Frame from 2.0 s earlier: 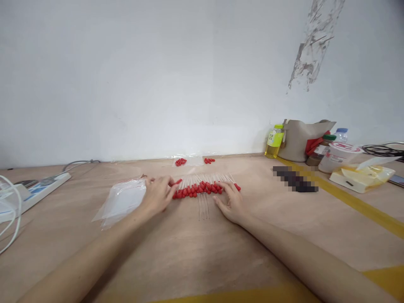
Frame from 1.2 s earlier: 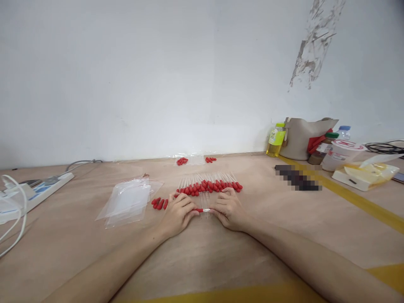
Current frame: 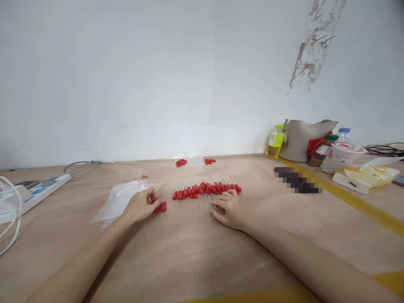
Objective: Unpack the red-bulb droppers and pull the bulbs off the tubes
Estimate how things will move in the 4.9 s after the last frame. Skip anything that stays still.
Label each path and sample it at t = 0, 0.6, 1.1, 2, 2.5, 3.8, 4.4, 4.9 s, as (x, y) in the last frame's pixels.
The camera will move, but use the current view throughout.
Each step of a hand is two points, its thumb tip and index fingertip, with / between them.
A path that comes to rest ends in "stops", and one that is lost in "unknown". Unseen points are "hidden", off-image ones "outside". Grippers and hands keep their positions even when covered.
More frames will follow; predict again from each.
red rubber bulb: (175, 196) (175, 196) (170, 191) (199, 211) (200, 216) (155, 197) (154, 198) hidden
clear dropper tube: (178, 186) (179, 185) (177, 181) (212, 211) (211, 215) (211, 207) stops
left hand: (161, 199)/(156, 201) (177, 190)/(170, 196) (171, 188)/(166, 196) (200, 215)/(202, 209) (199, 216)/(198, 218) (159, 192)/(155, 197) (159, 190)/(157, 193) (187, 196)/(179, 195)
right hand: (212, 210)/(213, 207) (209, 225)/(209, 206) (209, 223)/(208, 201) (214, 211)/(212, 211) (216, 215)/(216, 217) (210, 214)/(212, 205) (218, 202)/(212, 200) (218, 203)/(210, 195)

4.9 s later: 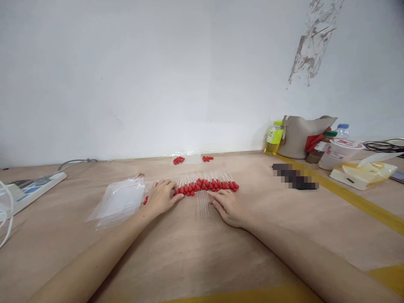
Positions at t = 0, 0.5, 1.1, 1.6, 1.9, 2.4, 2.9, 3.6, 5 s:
red rubber bulb: (176, 192) (160, 181) (192, 200) (197, 207) (199, 214) (179, 195) (147, 191) (150, 192) hidden
clear dropper tube: (179, 181) (174, 175) (206, 189) (209, 207) (209, 214) (220, 191) (211, 203) (209, 205) hidden
red rubber bulb: hidden hidden hidden hidden hidden hidden (177, 193) (177, 193) (191, 211)
clear dropper tube: hidden hidden hidden hidden hidden hidden (179, 182) (179, 182) (205, 209)
left hand: (184, 194)/(176, 193) (168, 178)/(163, 183) (189, 204)/(189, 208) (197, 213)/(199, 205) (195, 215)/(195, 217) (175, 198)/(180, 196) (148, 191)/(144, 189) (159, 187)/(155, 191) (196, 216)/(195, 208)
right hand: (214, 201)/(206, 192) (216, 200)/(209, 191) (217, 196)/(214, 184) (210, 208)/(207, 207) (212, 213)/(210, 214) (227, 194)/(224, 199) (214, 202)/(212, 201) (208, 217)/(207, 197) (210, 209)/(205, 205)

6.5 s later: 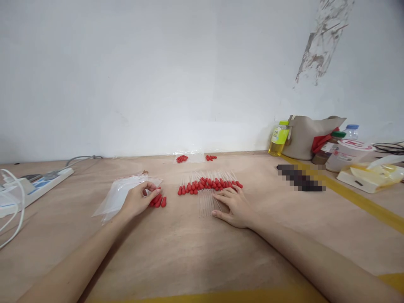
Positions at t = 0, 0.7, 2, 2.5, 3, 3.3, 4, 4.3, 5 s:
red rubber bulb: (180, 191) (180, 191) (198, 207) (200, 216) (183, 191) (158, 179) (157, 193) hidden hidden
clear dropper tube: (182, 179) (182, 179) (212, 208) (211, 216) (224, 188) (217, 195) (215, 202) (215, 202) hidden
red rubber bulb: hidden hidden hidden hidden hidden (182, 191) (182, 191) (182, 191) (168, 175)
clear dropper tube: hidden hidden hidden hidden hidden (184, 180) (184, 180) (184, 180) (179, 165)
left hand: (160, 190)/(155, 191) (184, 195)/(177, 193) (201, 213)/(203, 204) (199, 215)/(196, 220) (177, 194)/(184, 189) (158, 180)/(157, 173) (167, 193)/(162, 191) (178, 195)/(173, 191) (168, 181)/(164, 181)
right hand: (213, 214)/(212, 197) (214, 216)/(212, 192) (214, 210)/(211, 210) (214, 215)/(216, 219) (231, 191)/(226, 191) (224, 197)/(223, 200) (213, 213)/(213, 197) (216, 211)/(212, 190) (219, 216)/(214, 190)

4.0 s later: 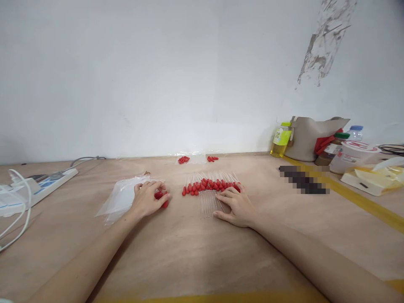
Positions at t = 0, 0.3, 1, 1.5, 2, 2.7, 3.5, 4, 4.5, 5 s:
red rubber bulb: (184, 191) (184, 191) (171, 176) (199, 206) (202, 213) (203, 218) (159, 184) (158, 191) hidden hidden
clear dropper tube: (186, 180) (186, 180) (181, 165) (213, 206) (212, 213) (214, 219) (219, 202) (218, 204) hidden hidden
left hand: (169, 194)/(165, 192) (180, 196)/(175, 191) (170, 181)/(166, 181) (194, 209)/(194, 208) (200, 214)/(197, 216) (194, 215)/(196, 221) (163, 185)/(160, 181) (165, 186)/(163, 194) (187, 189)/(181, 189) (190, 184)/(185, 189)
right hand: (215, 214)/(214, 198) (217, 212)/(214, 191) (221, 217)/(216, 191) (218, 212)/(215, 203) (215, 214)/(214, 215) (220, 218)/(221, 221) (221, 203)/(220, 200) (217, 217)/(216, 199) (218, 216)/(216, 194) (219, 214)/(219, 191)

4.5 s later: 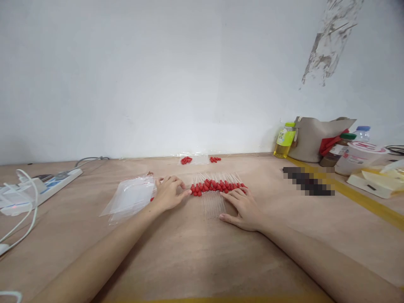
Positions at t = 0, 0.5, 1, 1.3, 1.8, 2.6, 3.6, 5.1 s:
red rubber bulb: (191, 189) (191, 189) (196, 199) (203, 208) (204, 212) (151, 181) (153, 196) hidden
clear dropper tube: (193, 179) (193, 179) (213, 200) (217, 208) (215, 212) (233, 195) (225, 205) (226, 205)
left hand: (190, 190)/(184, 190) (193, 185)/(189, 190) (190, 200)/(191, 202) (197, 209)/(197, 211) (205, 212)/(201, 212) (151, 183)/(152, 181) (157, 186)/(156, 191) (188, 186)/(183, 190)
right hand: (222, 217)/(219, 195) (223, 215)/(222, 192) (225, 209)/(222, 187) (222, 210)/(216, 203) (222, 211)/(219, 213) (236, 196)/(233, 197) (223, 217)/(222, 202) (230, 200)/(227, 190)

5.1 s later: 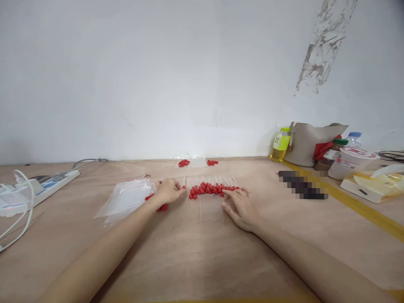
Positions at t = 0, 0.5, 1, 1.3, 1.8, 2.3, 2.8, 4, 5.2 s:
red rubber bulb: (184, 189) (194, 211) (197, 214) (199, 219) (183, 208) (184, 203) (186, 206) hidden hidden
clear dropper tube: (186, 179) (209, 212) (210, 214) (209, 219) (217, 203) (218, 207) (218, 210) hidden hidden
red-bulb dropper: hidden hidden hidden hidden hidden hidden (201, 188) (207, 185) (202, 211)
left hand: (184, 189)/(180, 193) (189, 214)/(190, 214) (201, 220)/(201, 212) (199, 219)/(196, 221) (179, 208)/(183, 205) (181, 206)/(187, 198) (184, 209)/(188, 202) (211, 188)/(212, 187) (196, 216)/(199, 208)
right hand: (225, 203)/(222, 193) (217, 214)/(214, 196) (214, 214)/(212, 215) (214, 218)/(214, 221) (223, 204)/(221, 205) (218, 204)/(218, 203) (212, 221)/(213, 201) (235, 199)/(234, 200) (214, 212)/(212, 212)

